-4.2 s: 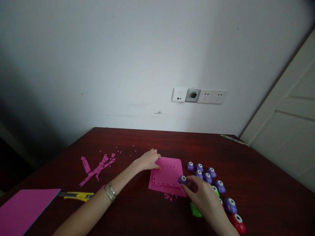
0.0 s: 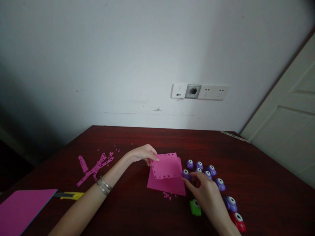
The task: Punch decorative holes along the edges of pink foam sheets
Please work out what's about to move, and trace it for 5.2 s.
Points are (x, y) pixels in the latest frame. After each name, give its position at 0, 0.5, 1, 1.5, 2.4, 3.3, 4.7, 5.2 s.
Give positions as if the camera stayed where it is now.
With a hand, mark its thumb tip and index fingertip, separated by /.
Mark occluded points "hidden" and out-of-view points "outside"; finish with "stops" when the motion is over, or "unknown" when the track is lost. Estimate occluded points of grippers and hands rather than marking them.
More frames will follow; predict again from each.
small purple craft punch: (186, 174) (186, 174) (183, 176) (176, 180) (176, 183) stops
pink foam sheet with punched edges: (166, 167) (166, 165) (167, 170) (163, 173) (166, 175) (165, 175) (163, 178) (162, 178)
left hand: (159, 161)/(158, 162) (160, 161)/(159, 162) (161, 166)/(161, 166) (157, 169)/(155, 168) (168, 186)/(174, 168) (168, 187)/(177, 169) (183, 183)/(170, 185) (181, 183)/(170, 185)
right hand: (185, 177)/(189, 178) (185, 177)/(189, 177) (182, 179)/(186, 180) (177, 183)/(180, 186) (181, 187)/(182, 190) (183, 186)/(183, 190) (175, 180)/(185, 189) (173, 182)/(183, 189)

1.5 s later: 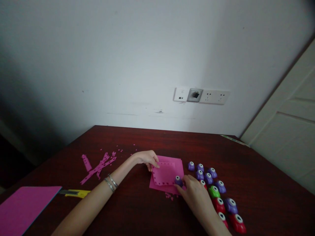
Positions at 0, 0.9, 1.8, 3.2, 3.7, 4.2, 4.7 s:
left hand: (160, 169)/(158, 169) (170, 187)/(176, 169) (170, 188)/(179, 170) (185, 184)/(173, 185) stops
right hand: (179, 184)/(182, 186) (183, 188)/(184, 191) (184, 187)/(185, 190) (178, 181)/(187, 190) (175, 182)/(185, 190) (174, 182)/(184, 189) unknown

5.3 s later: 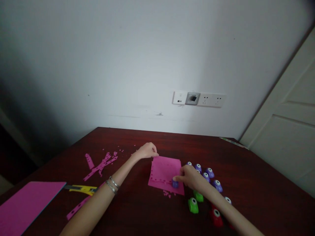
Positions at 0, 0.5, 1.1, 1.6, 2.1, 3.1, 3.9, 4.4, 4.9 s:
small purple craft punch: (175, 184) (175, 182) (175, 178) (175, 177) (175, 178) (175, 176) (177, 175) (194, 150) (190, 156)
left hand: (159, 156)/(156, 157) (154, 161)/(154, 160) (154, 160)/(153, 161) (154, 161)/(154, 161) (155, 166)/(153, 163) stops
right hand: (175, 178)/(182, 182) (175, 177)/(180, 182) (175, 177)/(180, 184) (175, 176)/(179, 183) (175, 177)/(179, 183) (173, 180)/(182, 185) (177, 178)/(183, 186) (193, 150)/(197, 156) (189, 156)/(194, 158)

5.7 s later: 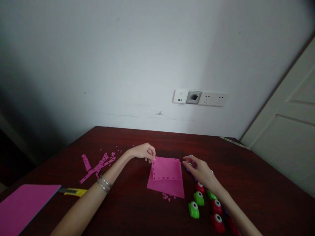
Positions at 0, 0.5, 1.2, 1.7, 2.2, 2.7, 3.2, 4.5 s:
pink foam sheet with punched edges: (166, 169) (168, 158) (176, 148) (176, 148) (180, 153) (182, 155) (181, 154) (174, 157)
left hand: (156, 160)/(154, 160) (155, 144)/(155, 146) (172, 160)/(172, 163) (172, 161)/(173, 161) (175, 164)/(175, 164) (178, 168)/(177, 169) (178, 169)/(177, 170) (133, 155)/(135, 153)
right hand: (184, 162)/(183, 161) (180, 164)/(180, 169) (182, 160)/(183, 164) (183, 160)/(183, 163) (178, 163)/(181, 163) (178, 163)/(182, 171) (177, 164)/(182, 171) (183, 160)/(181, 165)

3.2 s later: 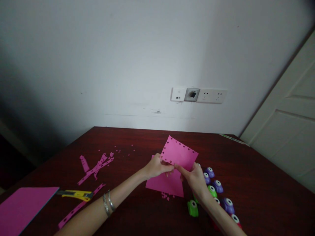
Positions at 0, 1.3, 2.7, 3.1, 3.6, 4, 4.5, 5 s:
pink foam sheet with punched edges: (179, 153) (172, 156) (169, 162) (168, 162) (166, 166) stops
left hand: (176, 169)/(175, 169) (131, 155)/(134, 153) (161, 152)/(163, 153) (161, 153)/(164, 151) (161, 152)/(162, 148) (160, 152)/(161, 149) (159, 154)/(161, 152) (159, 152)/(159, 153)
right hand: (175, 164)/(180, 170) (180, 159)/(179, 164) (176, 163)/(179, 172) (175, 165)/(176, 172) (174, 167)/(174, 173) (177, 165)/(176, 168) (179, 162)/(177, 163) (179, 162)/(178, 162)

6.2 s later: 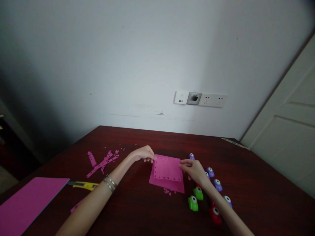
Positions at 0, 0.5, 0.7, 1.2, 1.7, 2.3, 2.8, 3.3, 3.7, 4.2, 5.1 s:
pink foam sheet with punched edges: (168, 168) (166, 174) stops
bunch of colorful craft punches: (213, 184) (213, 184) (213, 184) (213, 184) (207, 176) (189, 152) (172, 138) (165, 134) stops
red craft punch: (199, 183) (199, 183) (199, 183) (199, 183) (199, 182) (182, 161) (175, 157) (175, 157) (175, 157) (176, 156) (152, 138)
pair of green craft punches: (195, 199) (195, 199) (195, 199) (195, 199) (195, 199) (195, 199) (195, 199) (195, 199) (195, 199) (193, 191) (180, 142)
left hand: (156, 159)/(154, 162) (155, 162)/(151, 165) (161, 157)/(158, 156) (191, 177)/(187, 149) (198, 179)/(203, 156) (187, 160)/(186, 146) (171, 144)/(168, 135) (163, 137)/(161, 131) (173, 141)/(173, 138) (177, 158)/(180, 155) (151, 139)/(155, 134)
right hand: (178, 165)/(179, 164) (184, 164)/(183, 162) (205, 171)/(203, 163) (215, 225)/(230, 194) (202, 189)/(214, 168) (186, 164)/(192, 145) (171, 147)/(175, 131) (163, 141)/(168, 127) (174, 149)/(171, 139) (199, 207)/(185, 188) (177, 142)/(177, 141)

